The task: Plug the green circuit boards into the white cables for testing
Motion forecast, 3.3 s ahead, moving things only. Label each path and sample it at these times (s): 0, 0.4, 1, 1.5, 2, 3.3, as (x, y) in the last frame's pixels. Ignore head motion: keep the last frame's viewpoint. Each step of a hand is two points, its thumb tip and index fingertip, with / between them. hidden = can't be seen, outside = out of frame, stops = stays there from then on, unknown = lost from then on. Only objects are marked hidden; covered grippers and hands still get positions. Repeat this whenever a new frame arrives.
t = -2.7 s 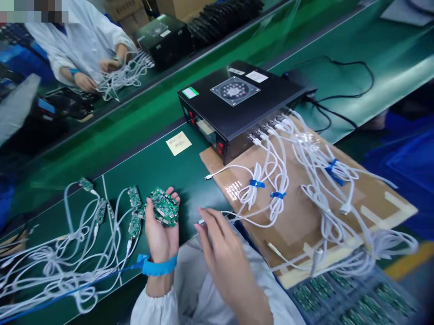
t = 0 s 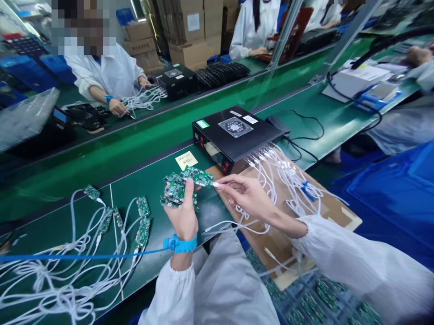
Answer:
bunch of green circuit boards: (184, 186) (183, 190) (181, 193) (179, 194) (185, 196) (195, 200)
left hand: (190, 178)/(186, 180) (196, 183)/(186, 185) (197, 183)/(187, 185) (194, 186)/(184, 186) (202, 190)/(190, 188) (214, 210)/(204, 194)
right hand: (217, 185)/(215, 185) (216, 186)/(213, 186) (214, 188)/(211, 188) (245, 220)/(243, 223) (235, 194)/(230, 191) (243, 198)/(235, 195)

